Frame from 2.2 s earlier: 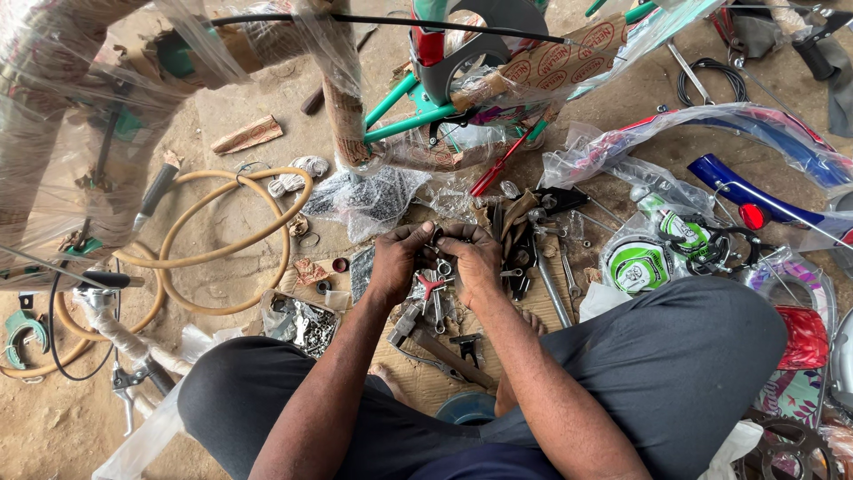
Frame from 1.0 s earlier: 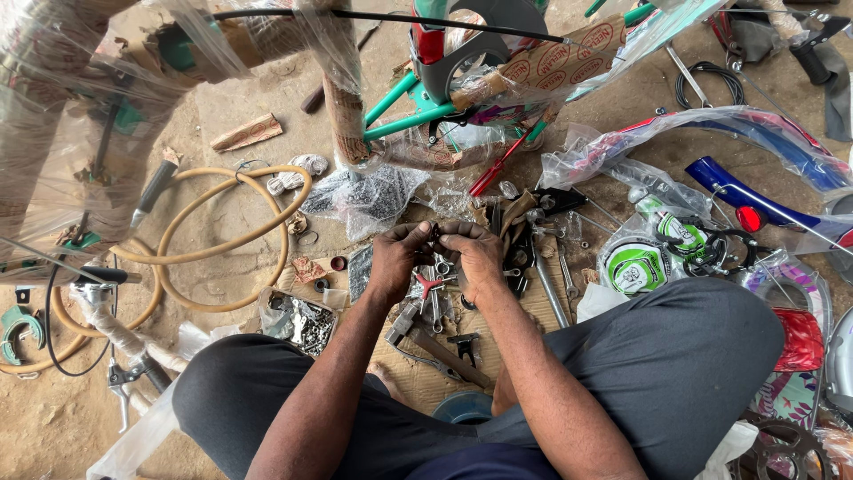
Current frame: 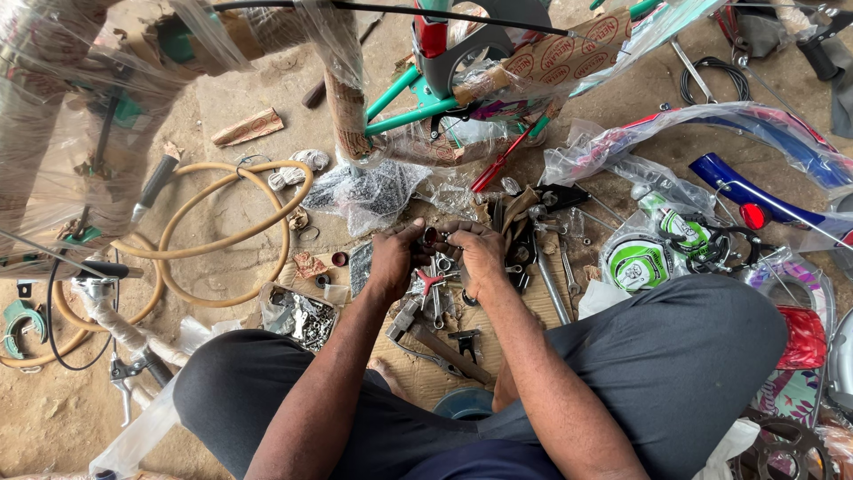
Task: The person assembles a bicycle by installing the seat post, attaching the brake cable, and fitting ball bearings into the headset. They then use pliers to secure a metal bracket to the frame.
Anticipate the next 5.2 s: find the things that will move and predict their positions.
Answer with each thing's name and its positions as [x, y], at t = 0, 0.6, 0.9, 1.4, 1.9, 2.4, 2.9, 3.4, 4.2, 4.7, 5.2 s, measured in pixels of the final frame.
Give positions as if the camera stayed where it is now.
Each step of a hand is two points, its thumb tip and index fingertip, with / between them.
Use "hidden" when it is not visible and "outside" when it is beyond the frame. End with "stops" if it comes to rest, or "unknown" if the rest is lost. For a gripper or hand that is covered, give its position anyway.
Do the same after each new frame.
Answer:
small metal bearing cup: [431, 236] [432, 233] [433, 231] [422, 237] [425, 237] [427, 237] hidden hidden [364, 314] stops
small metal bearing cup: [321, 280] [321, 280] [321, 280] [321, 280] [321, 280] [321, 280] [321, 280] [321, 280] [321, 280] [321, 280] [344, 267]
handful of steel ball bearings: [446, 237] [447, 238] [447, 238] [447, 238] [444, 244] [442, 249] [440, 254] [434, 257] [430, 262] stops
small tray of bolts and metal parts: [299, 319] [299, 319] [299, 319] [299, 319] [299, 319] [299, 319] [299, 319] [299, 319] [299, 329] [291, 363] [291, 363]
left hand: [420, 218]/[428, 232] [423, 218]/[430, 230] [425, 220]/[432, 228] [410, 217]/[424, 230] [417, 221]/[423, 234] [426, 223]/[428, 240] [380, 293]/[375, 287] [380, 303]/[378, 309] [307, 294]/[304, 299] [296, 357]/[297, 350] [338, 285]/[339, 277]
right hand: [448, 236]/[446, 226] [444, 233]/[445, 225] [440, 234]/[445, 225] [450, 234]/[447, 224] [444, 237]/[443, 227] [431, 234]/[436, 226] [431, 237]/[431, 232] [427, 241]/[425, 239] [425, 248]/[422, 245] [417, 252]/[413, 249] [429, 247]/[420, 245]

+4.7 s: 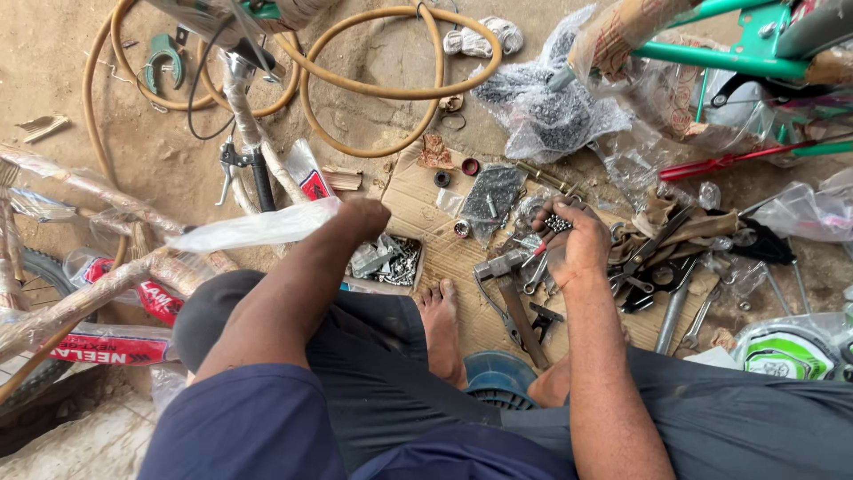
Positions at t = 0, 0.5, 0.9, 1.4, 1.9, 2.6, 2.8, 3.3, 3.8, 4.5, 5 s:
small metal bearing cup: [443, 179] [477, 183] [514, 187] [583, 196] [597, 202] [593, 193] [597, 197] [593, 200] [589, 196] stops
handful of steel ball bearings: [558, 223] [565, 221] [588, 214] [590, 199] hidden hidden hidden hidden [592, 202] hidden hidden
left hand: [376, 227]/[379, 220] [450, 184]/[454, 175] [450, 165]/[455, 164] [575, 179]/[572, 185] [583, 193]/[583, 193] [577, 183]/[579, 188] [579, 186]/[581, 192] [576, 183]/[578, 194] [572, 168]/[575, 185] stops
right hand: [561, 206]/[559, 200] [579, 210]/[569, 200] [596, 222]/[594, 196] [597, 205]/[604, 190] [600, 205]/[607, 190] [594, 203]/[602, 192] [594, 199]/[603, 190] [589, 204]/[599, 197] [599, 206]/[605, 192] [589, 198]/[601, 188] [594, 193]/[605, 186]

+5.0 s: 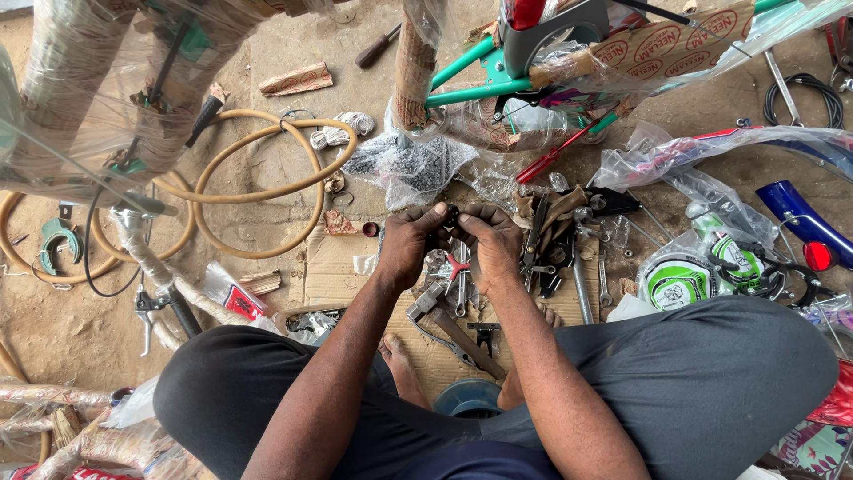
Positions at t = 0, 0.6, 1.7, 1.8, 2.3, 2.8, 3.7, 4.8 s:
small metal bearing cup: [449, 213] [450, 214] [449, 216] [449, 216] [449, 217] [428, 218] [445, 218] [436, 223]
left hand: [442, 205]/[450, 215] [444, 208]/[451, 216] [441, 206]/[449, 217] [441, 206]/[450, 217] [443, 207]/[449, 219] [416, 189]/[429, 209] [441, 206]/[445, 222] [429, 203]/[439, 217]

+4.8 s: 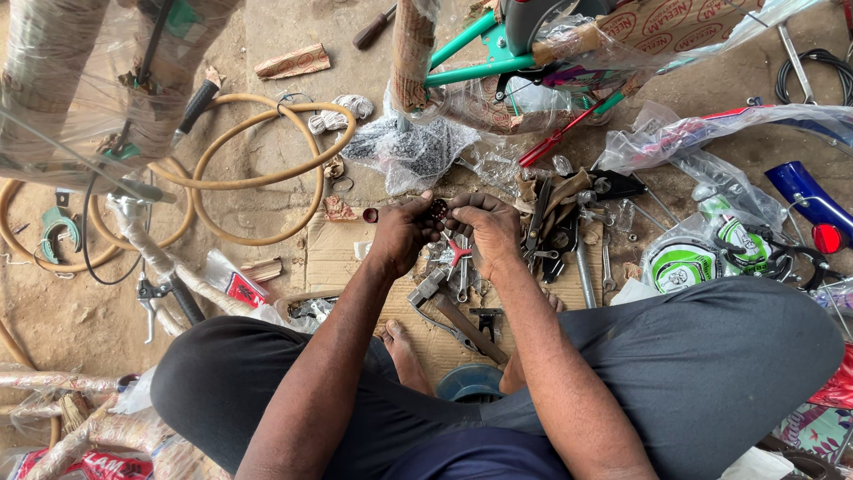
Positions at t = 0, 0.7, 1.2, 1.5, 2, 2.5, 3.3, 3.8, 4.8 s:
small metal bearing cup: [437, 208] [430, 211] [431, 210] [432, 211] [432, 211] [432, 211] [391, 206] [383, 222] [366, 254]
small red-greased bearing cup: [371, 215] [371, 215] [371, 215] [371, 215] [371, 215] [371, 215] [371, 215] [371, 215] [382, 202]
handful of steel ball bearings: hidden [461, 216] hidden hidden hidden hidden [464, 220] [447, 234] [519, 202]
left hand: [430, 187]/[440, 202] [417, 184]/[428, 200] [420, 184]/[431, 200] [420, 185]/[431, 202] [420, 186]/[431, 204] [421, 185]/[433, 203] [419, 200]/[405, 202] [372, 258]/[366, 252] [379, 173]/[395, 173]
right hand: [454, 208]/[455, 199] [463, 205]/[460, 195] [459, 204]/[461, 194] [461, 203]/[461, 195] [461, 204]/[461, 196] [460, 203]/[460, 194] [457, 202]/[458, 195] [442, 219]/[441, 214] [523, 201]/[521, 177]

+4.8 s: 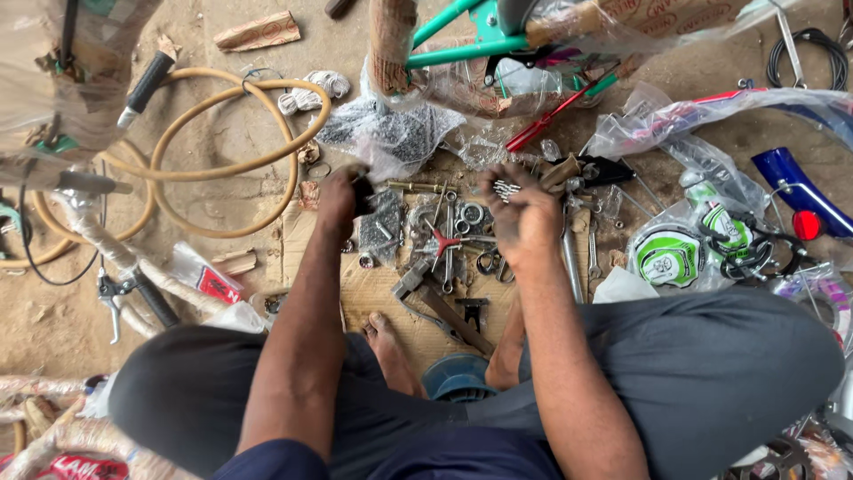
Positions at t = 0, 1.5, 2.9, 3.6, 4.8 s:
small red-greased bearing cup: [361, 189] [439, 193] [432, 197] [428, 199] [419, 203]
handful of steel ball bearings: [505, 191] hidden hidden hidden [451, 199]
left hand: [356, 158]/[374, 157] [434, 181]/[442, 192] [427, 180]/[432, 197] [421, 176]/[428, 194] [420, 175]/[426, 197]
right hand: [509, 189]/[507, 164] [447, 191]/[450, 178] [440, 199]/[444, 185] [442, 193]/[447, 184] [454, 198]/[450, 184]

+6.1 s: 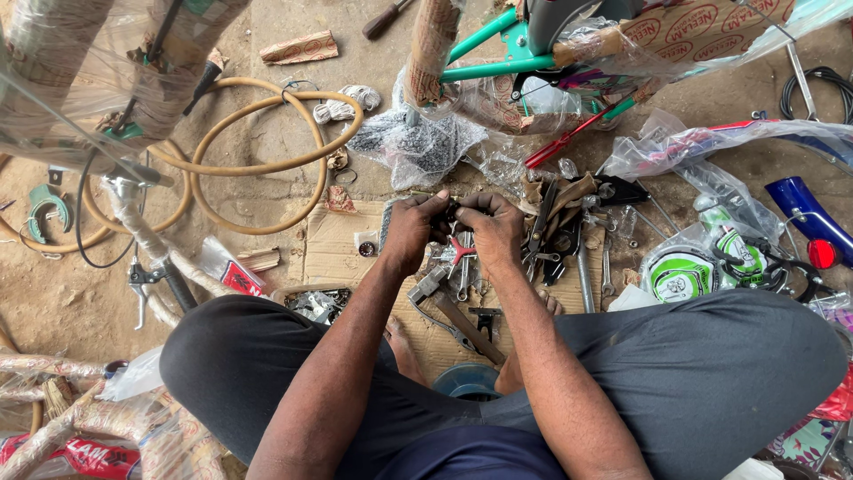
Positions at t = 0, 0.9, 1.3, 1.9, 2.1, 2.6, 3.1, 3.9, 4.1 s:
small red-greased bearing cup: [450, 207] hidden hidden [362, 267] stops
handful of steel ball bearings: hidden [500, 209] [510, 204] [400, 122] [334, 242] hidden hidden hidden hidden
small tray of bolts and metal parts: [316, 305] [316, 305] [316, 305] [316, 305] [316, 305] [327, 318] [326, 318] [300, 251] [296, 253]
left hand: [445, 186]/[451, 208] [369, 245]/[364, 240] [398, 212]/[394, 214] [403, 203]/[390, 186] [336, 279]/[327, 262] [328, 336]/[336, 348] [330, 326]/[332, 338] [325, 294]/[319, 291] [369, 338]/[352, 324]
right hand: [457, 208]/[460, 200] [530, 177]/[509, 186] [544, 162]/[516, 173] [404, 60]/[388, 87] [313, 203]/[313, 221] [321, 277]/[329, 266] [331, 278]/[334, 273] [329, 229]/[333, 230] [316, 237]/[320, 236]

